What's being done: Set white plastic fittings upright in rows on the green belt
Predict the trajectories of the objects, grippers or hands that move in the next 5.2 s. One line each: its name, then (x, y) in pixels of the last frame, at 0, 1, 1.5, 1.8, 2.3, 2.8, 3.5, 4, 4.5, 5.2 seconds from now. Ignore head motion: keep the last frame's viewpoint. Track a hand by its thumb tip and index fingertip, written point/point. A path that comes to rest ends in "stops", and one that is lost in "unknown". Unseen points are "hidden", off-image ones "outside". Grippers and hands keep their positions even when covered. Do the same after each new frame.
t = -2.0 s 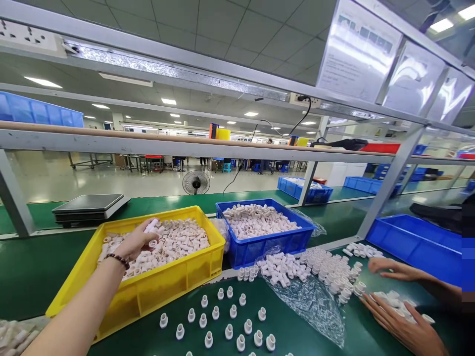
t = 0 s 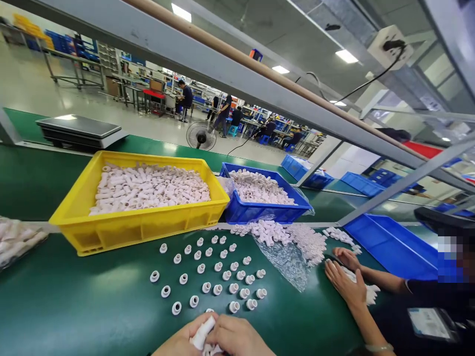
handful of white plastic fittings: (206, 338) outside outside outside (201, 354) (198, 341) (196, 355) (197, 351) (196, 329) outside
white plastic fitting: hidden hidden (199, 335) (197, 331) (182, 271) (168, 271) stops
white plastic fitting: hidden hidden hidden hidden hidden hidden (199, 332) (192, 252) (178, 240) (178, 241)
right hand: (349, 265)/(322, 266) (194, 263)/(186, 259) (201, 354)/(188, 335) (208, 319)/(198, 325) (186, 272)/(183, 271) (176, 276)/(169, 267) (203, 334)/(198, 328) (192, 253)/(190, 251) (179, 240)/(176, 235) (196, 355)/(186, 340)

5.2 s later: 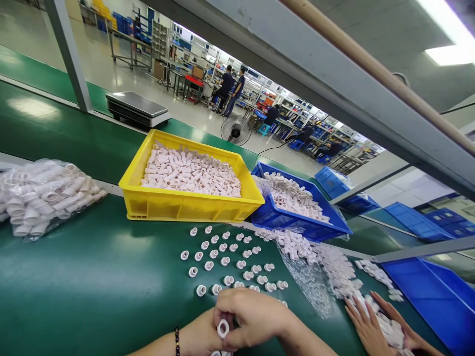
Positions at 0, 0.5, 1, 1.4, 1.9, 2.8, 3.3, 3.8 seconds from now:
handful of white plastic fittings: (220, 352) (220, 346) (217, 341) (215, 338) (208, 345) outside outside (205, 355)
white plastic fitting: (223, 328) (205, 241) (193, 243) stops
white plastic fitting: hidden hidden hidden hidden (223, 320) (230, 270) (219, 272) (219, 273)
left hand: (241, 350)/(244, 326) (230, 345)/(238, 352) (238, 348)/(237, 351) (229, 311)/(227, 330) (229, 298)/(224, 331) (236, 334)/outside (234, 347)/outside (231, 318)/(227, 338)
right hand: (227, 349)/(217, 329) (204, 243)/(200, 235) (197, 243)/(195, 241) (221, 299)/(223, 297) (234, 327)/(230, 325) (236, 271)/(233, 272) (223, 271)/(222, 274) outside/(215, 352)

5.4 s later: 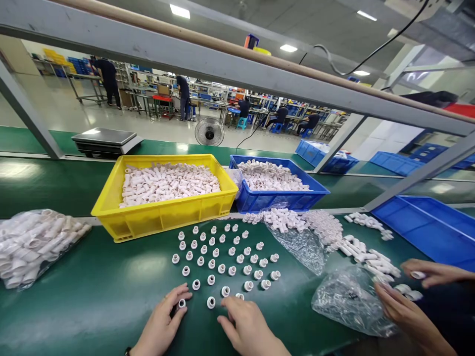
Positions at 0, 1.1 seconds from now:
white plastic fitting: (182, 304) (190, 297)
right hand: (225, 318)/(221, 311) (247, 297)/(244, 298)

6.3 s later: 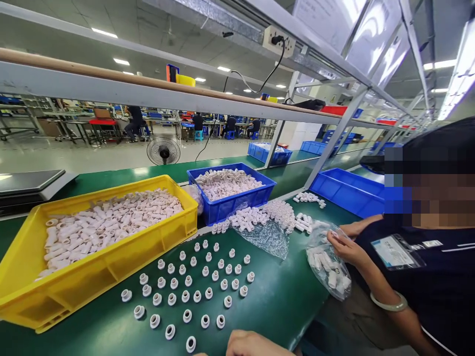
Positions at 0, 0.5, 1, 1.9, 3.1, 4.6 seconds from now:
white plastic fitting: hidden hidden outside (230, 344) (213, 351) hidden
white plastic fitting: hidden hidden outside outside outside (106, 353)
right hand: (235, 348)/(232, 351) (247, 324)/(246, 315) outside (233, 350)/(229, 347) outside/(214, 352) outside

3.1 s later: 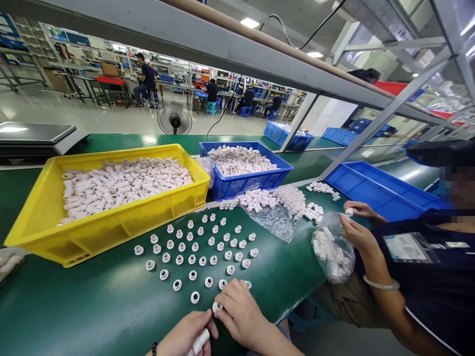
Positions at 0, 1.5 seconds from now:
white plastic fitting: (200, 341) (125, 294)
left hand: (213, 303)/(219, 335) (133, 290)/(140, 278)
right hand: (219, 312)/(218, 308) (177, 307)/(178, 308)

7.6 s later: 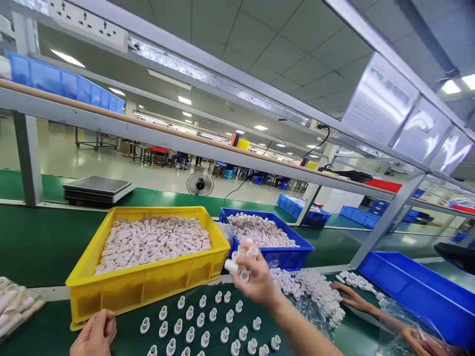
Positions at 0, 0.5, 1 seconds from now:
handful of white plastic fittings: (242, 259) (219, 333) outside

